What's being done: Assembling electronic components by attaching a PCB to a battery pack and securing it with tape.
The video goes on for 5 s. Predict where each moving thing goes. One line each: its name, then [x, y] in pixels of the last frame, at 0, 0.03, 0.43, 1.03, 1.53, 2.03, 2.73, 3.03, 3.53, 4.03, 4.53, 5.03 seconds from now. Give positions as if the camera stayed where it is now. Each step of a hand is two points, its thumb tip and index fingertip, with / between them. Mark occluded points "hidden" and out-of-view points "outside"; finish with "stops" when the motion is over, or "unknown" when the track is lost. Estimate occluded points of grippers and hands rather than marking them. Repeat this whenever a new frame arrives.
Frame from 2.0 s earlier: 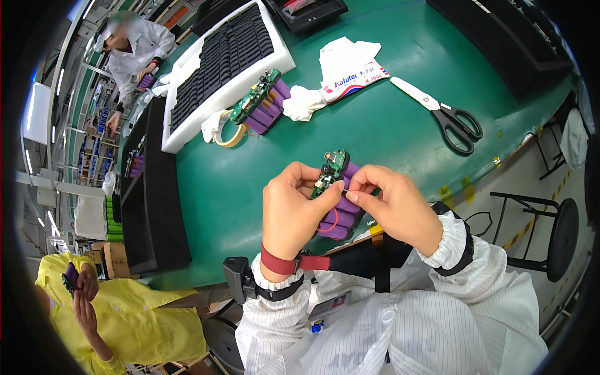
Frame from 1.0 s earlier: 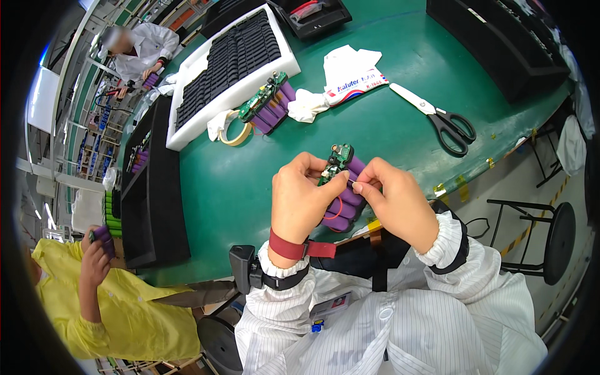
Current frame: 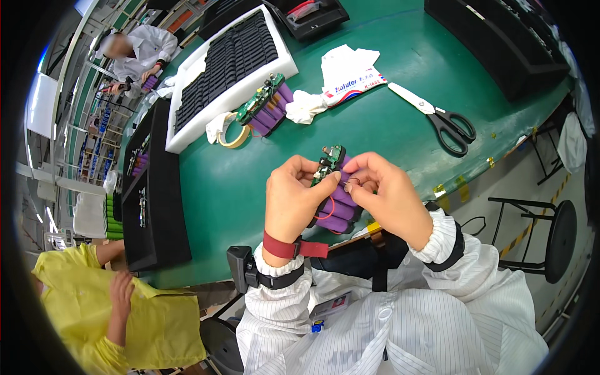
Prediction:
purple battery pack with green circuit board: [336, 190] [336, 190] [335, 191] [334, 193] [337, 192] [337, 192] [335, 194] [336, 192] [346, 197] [349, 191] [352, 193] [342, 191]
left hand: [336, 174]/[321, 173] [336, 174]/[321, 174] [335, 174]/[321, 175] [335, 170]/[325, 173] [335, 176]/[322, 173] [334, 175]/[323, 169] [322, 168]/[320, 171] [336, 184]/[321, 174] [346, 184]/[334, 171] [352, 173]/[338, 163] [358, 178]/[341, 166] [345, 174]/[331, 168]
right hand: [351, 189]/[353, 178] [350, 188]/[352, 177] [352, 188]/[349, 181] [350, 190]/[347, 181] [353, 194]/[348, 187] [349, 189]/[352, 189] [350, 186]/[351, 184] [348, 184]/[349, 184] [359, 188]/[359, 186] [362, 180]/[365, 178] [367, 182]/[368, 182] [354, 182]/[355, 182]

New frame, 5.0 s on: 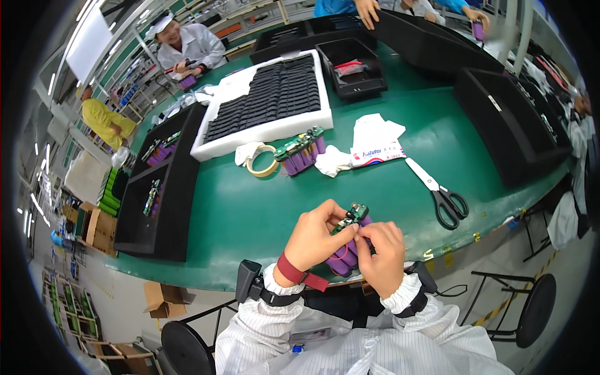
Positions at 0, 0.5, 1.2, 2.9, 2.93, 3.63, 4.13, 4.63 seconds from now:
strip of amber tape: [448, 257] [448, 257] [448, 257] [453, 258] [453, 257] [455, 248] [458, 246] [469, 242]
left hand: [354, 227]/[343, 220] [347, 227]/[335, 219] [338, 228]/[331, 215] [348, 242]/[342, 225] [349, 242]/[343, 225] [351, 241]/[344, 225] [344, 231]/[337, 219] [346, 231]/[340, 221]
right hand: [360, 236]/[361, 236] [355, 240]/[356, 237] [347, 241]/[349, 237] [460, 261]/[461, 268] [460, 259]/[461, 266] [458, 239]/[464, 241] [465, 235]/[474, 237] [469, 231]/[478, 232]

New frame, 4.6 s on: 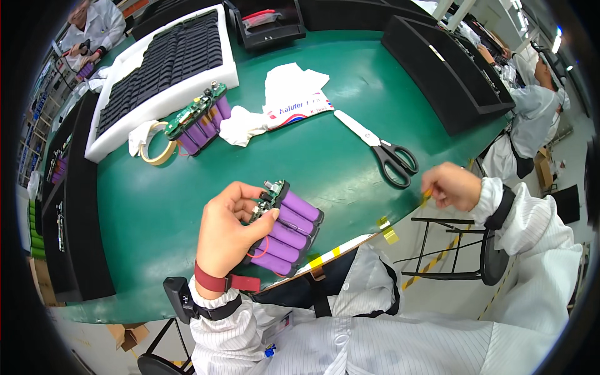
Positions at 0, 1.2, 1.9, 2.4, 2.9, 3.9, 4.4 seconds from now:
purple battery pack with green circuit board: [283, 231] [285, 227] [274, 227] [270, 226] [285, 219] [277, 217] [269, 224]
strip of amber tape: [425, 198] [293, 144] [294, 153] [296, 147] [392, 142] [378, 143] [369, 149]
left hand: [277, 213]/[265, 200] [285, 205]/[274, 194] [266, 211]/[256, 199] [264, 208]/[257, 195] [277, 196]/[271, 187] [271, 196]/[266, 188] [262, 203]/[254, 191]
right hand: [422, 186]/[434, 187] [289, 219]/[298, 151] [289, 232]/[295, 164] [290, 225]/[301, 156] [386, 172]/[390, 147] [376, 177]/[381, 148] [368, 185]/[373, 157]

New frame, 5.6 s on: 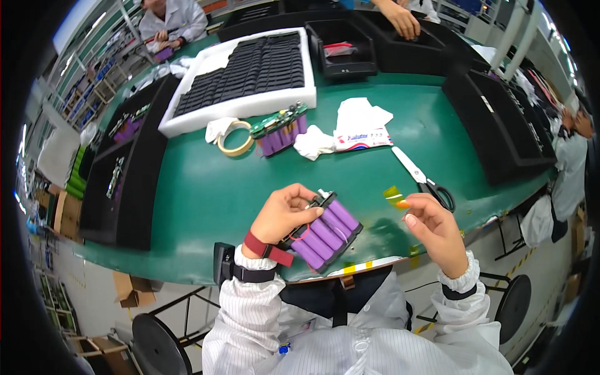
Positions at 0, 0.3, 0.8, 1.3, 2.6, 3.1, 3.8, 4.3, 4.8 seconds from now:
strip of amber tape: [395, 197] [339, 227] [342, 219] [335, 229] [339, 225] [338, 226] [338, 231] [341, 234] [341, 229]
left hand: [319, 212]/[316, 203] [320, 216]/[316, 207] [327, 213]/[324, 202] [335, 215]/[332, 202] stops
right hand: [405, 221]/[402, 203] [349, 226]/[351, 225] [345, 223]/[351, 216] [340, 234]/[342, 226] [342, 233]/[350, 223] [339, 231]/[350, 224] [334, 233]/[343, 234] [336, 236]/[347, 236] [335, 231]/[346, 231]

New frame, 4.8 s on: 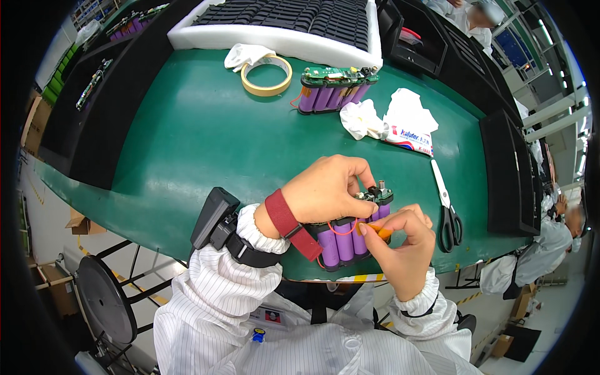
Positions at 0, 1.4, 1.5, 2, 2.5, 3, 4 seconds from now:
right hand: [364, 228]/[381, 235] [380, 230]/[392, 232] [380, 228]/[393, 231] [370, 233]/[385, 232] [378, 230]/[393, 233] [382, 231]/[396, 234] [376, 228]/[389, 229]

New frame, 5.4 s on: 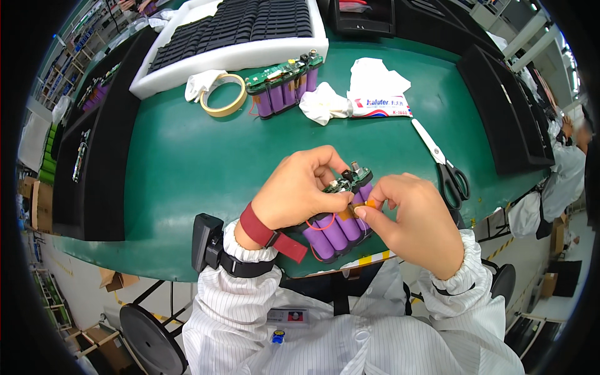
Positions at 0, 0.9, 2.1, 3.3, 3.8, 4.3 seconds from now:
strip of amber tape: [357, 210] [359, 212] [360, 202] [367, 231] [389, 127] [380, 183]
right hand: [364, 213]/[379, 211] [365, 219]/[380, 211] [374, 204]/[367, 180] [382, 238]/[385, 237] [353, 193]/[397, 137] [379, 189]/[390, 176]

